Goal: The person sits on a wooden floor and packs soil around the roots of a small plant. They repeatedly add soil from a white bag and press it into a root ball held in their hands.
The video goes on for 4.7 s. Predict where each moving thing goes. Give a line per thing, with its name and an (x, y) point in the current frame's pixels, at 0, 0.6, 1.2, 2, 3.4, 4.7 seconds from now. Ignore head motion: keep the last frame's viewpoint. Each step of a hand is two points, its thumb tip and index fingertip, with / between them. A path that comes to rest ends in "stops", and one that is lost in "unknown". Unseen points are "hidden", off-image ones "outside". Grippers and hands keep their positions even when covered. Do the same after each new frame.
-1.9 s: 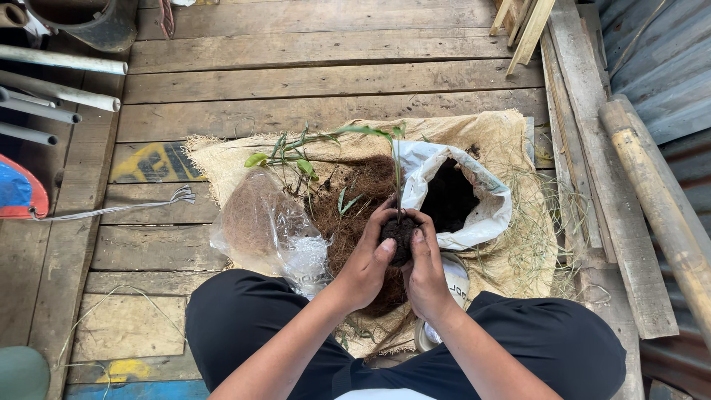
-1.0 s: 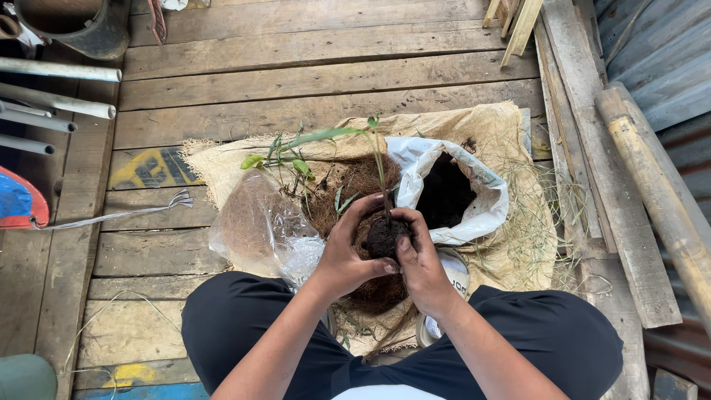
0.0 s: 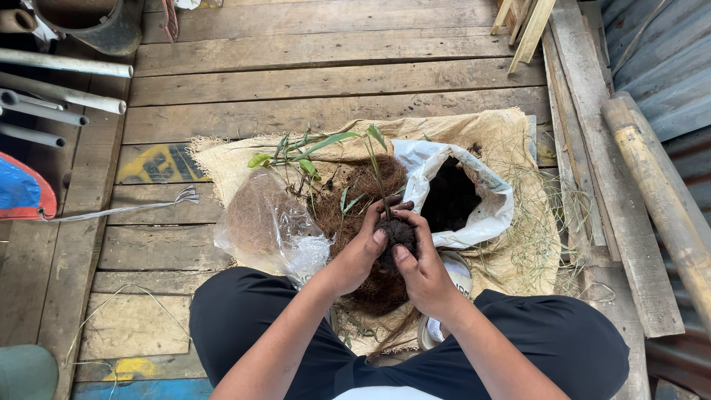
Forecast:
seedling with dark soil root ball: (397, 237) (380, 242) (366, 241) (362, 244) (368, 237) (351, 240)
left hand: (380, 232)/(395, 201) (331, 215)/(386, 176) (329, 205)/(376, 213) (340, 202)/(373, 220) (351, 208)/(370, 212) (314, 203)/(354, 215)
right hand: (397, 247)/(394, 218) (388, 255)/(390, 217) (370, 259)/(374, 230) (374, 260)/(376, 238) (376, 250)/(377, 235) (420, 254)/(403, 217)

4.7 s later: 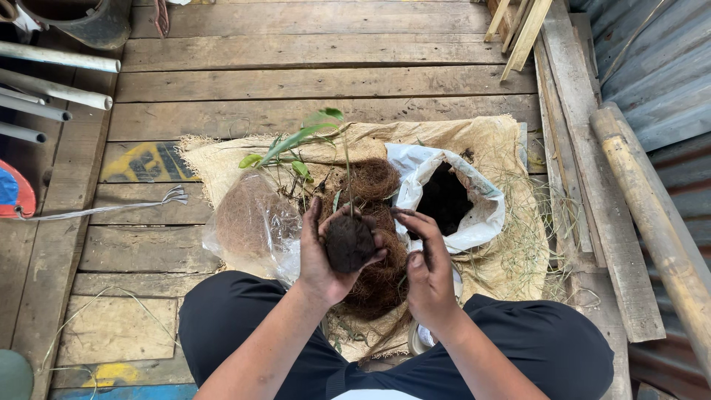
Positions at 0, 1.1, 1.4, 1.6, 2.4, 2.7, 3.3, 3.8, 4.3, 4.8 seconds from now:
seedling with dark soil root ball: (349, 241) (342, 241) (383, 225) (398, 227) (405, 243) (415, 244) (415, 245) (413, 242) (411, 237) (419, 243)
left hand: (311, 203)/(352, 216) (311, 207)/(339, 214) (335, 232)/(374, 194) (377, 237)/(378, 192) (410, 254)/(398, 205) (406, 265)/(401, 229) (413, 275)/(405, 219) (406, 267)/(400, 219) (404, 249)/(395, 206) (414, 265)/(398, 224)
right hand: (419, 257)/(402, 219) (358, 278)/(363, 237) (385, 245)/(398, 204) (417, 229)/(408, 201) (426, 228)/(406, 220) (414, 241)/(405, 220) (442, 231)/(409, 217) (439, 220)/(413, 211) (414, 234)/(406, 215) (425, 241)/(415, 219)

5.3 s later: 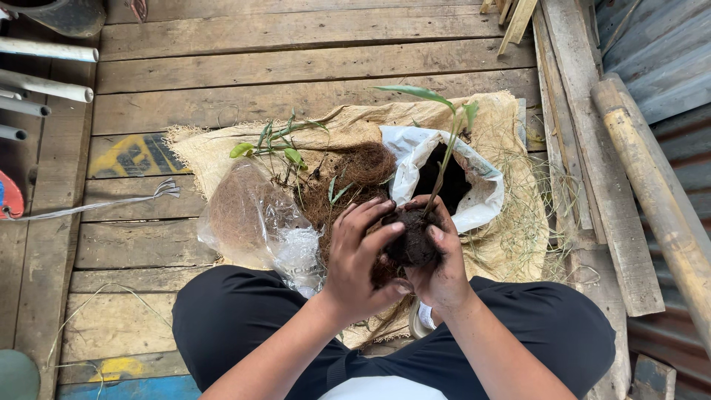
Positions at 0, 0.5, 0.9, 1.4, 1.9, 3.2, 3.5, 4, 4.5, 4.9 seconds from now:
seedling with dark soil root ball: (414, 236) (420, 241) (397, 228) (400, 229) (396, 231) (401, 224) (399, 222) (374, 233) (366, 234) (360, 216)
left hand: (410, 285)/(398, 226) (425, 281)/(411, 231) (405, 262)/(390, 207) (405, 263)/(391, 198) (400, 271)/(396, 212) (396, 250)/(387, 214) (393, 248)/(388, 210) (327, 199)/(355, 170) (348, 202)/(369, 216) (330, 192)/(350, 191)
right hand: (432, 227)/(414, 207) (447, 229)/(417, 206) (421, 231)/(396, 198) (423, 229)/(405, 190) (404, 237)/(398, 193) (413, 225)/(400, 194) (409, 224)/(398, 195) (363, 258)/(380, 202) (365, 255)/(388, 187) (454, 169)/(447, 150)

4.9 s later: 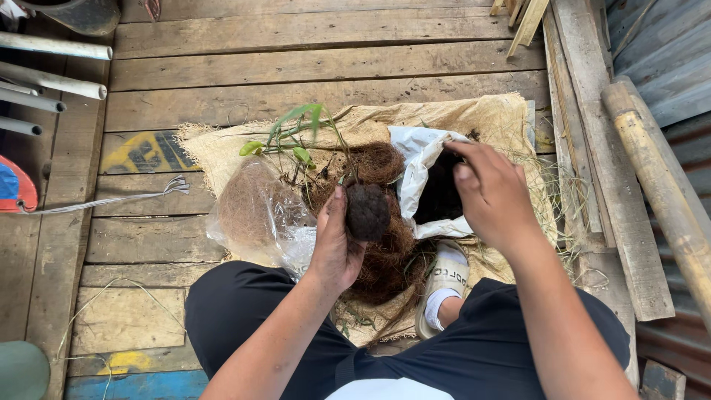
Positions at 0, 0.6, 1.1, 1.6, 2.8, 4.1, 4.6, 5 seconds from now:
seedling with dark soil root ball: (367, 212) (356, 235) (369, 218) (364, 216) (363, 218) (368, 211) (366, 210) (364, 215)
handful of dark soil: hidden hidden hidden hidden (467, 164) (485, 164) (485, 169) (491, 159)
left hand: (337, 188)/(356, 188) (307, 184)/(359, 211) (336, 177)/(370, 183) (339, 183)/(366, 187) (340, 179)/(362, 184) (343, 169)/(370, 177) (343, 169)/(377, 183) (338, 167)/(372, 183)
right hand: (462, 167)/(455, 148) (457, 197)/(459, 193) (434, 200)/(439, 188) (427, 204)/(430, 187) (460, 168)/(468, 150) (478, 158)/(478, 153) (477, 164)/(479, 158) (478, 165)/(482, 152)

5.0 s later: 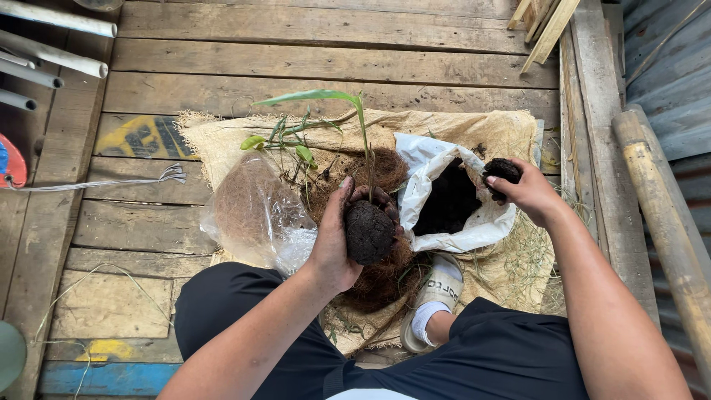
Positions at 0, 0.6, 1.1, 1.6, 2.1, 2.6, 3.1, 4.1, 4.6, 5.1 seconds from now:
seedling with dark soil root ball: (369, 232) (364, 222) (364, 225) (364, 227) (376, 217) (382, 215) (377, 227) (384, 253) (383, 246) (377, 235)
handful of dark soil: (501, 177) (508, 175) (507, 171) (498, 171) (496, 162) (499, 163) (451, 185) hidden hidden hidden
left hand: (345, 179)/(380, 199) (334, 178)/(378, 188) (326, 177)/(373, 198) (350, 194)/(369, 198) (366, 186)/(385, 192) (367, 187)/(388, 196) (359, 195)/(386, 192) (372, 223)/(412, 207) (368, 219)/(402, 198) (358, 206)/(386, 177)
right hand: (487, 182)/(492, 168) (496, 178)/(500, 165) (498, 170)/(498, 159) (509, 154)/(492, 155) (509, 149)/(496, 146) (515, 149)/(500, 145) (466, 191)/(455, 172) (403, 277)/(395, 244) (394, 270)/(400, 224) (396, 258)/(396, 209)

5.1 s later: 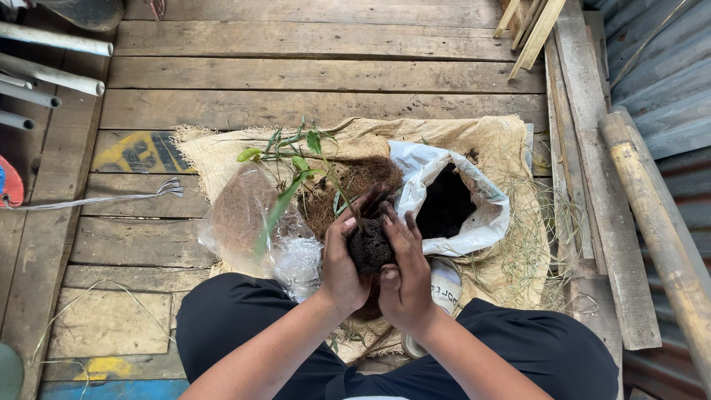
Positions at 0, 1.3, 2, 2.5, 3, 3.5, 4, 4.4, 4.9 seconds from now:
seedling with dark soil root ball: (371, 246) (393, 223) (402, 229) (400, 229) (396, 237) (403, 238) (393, 237) (400, 234) (421, 228)
left hand: (351, 218)/(378, 188) (363, 222)/(383, 191) (390, 239)/(392, 197) (360, 223)/(390, 194) (372, 223)/(393, 197) (389, 235)/(400, 204) (365, 217)/(380, 186) (368, 229)/(380, 187) (410, 256)/(402, 216)
right hand: (389, 268)/(388, 220) (405, 248)/(408, 199) (415, 246)/(411, 210) (407, 253)/(415, 202) (432, 239)/(405, 207) (424, 232)/(411, 207) (413, 237)/(399, 208) (427, 237)/(411, 203) (466, 228)/(430, 193)

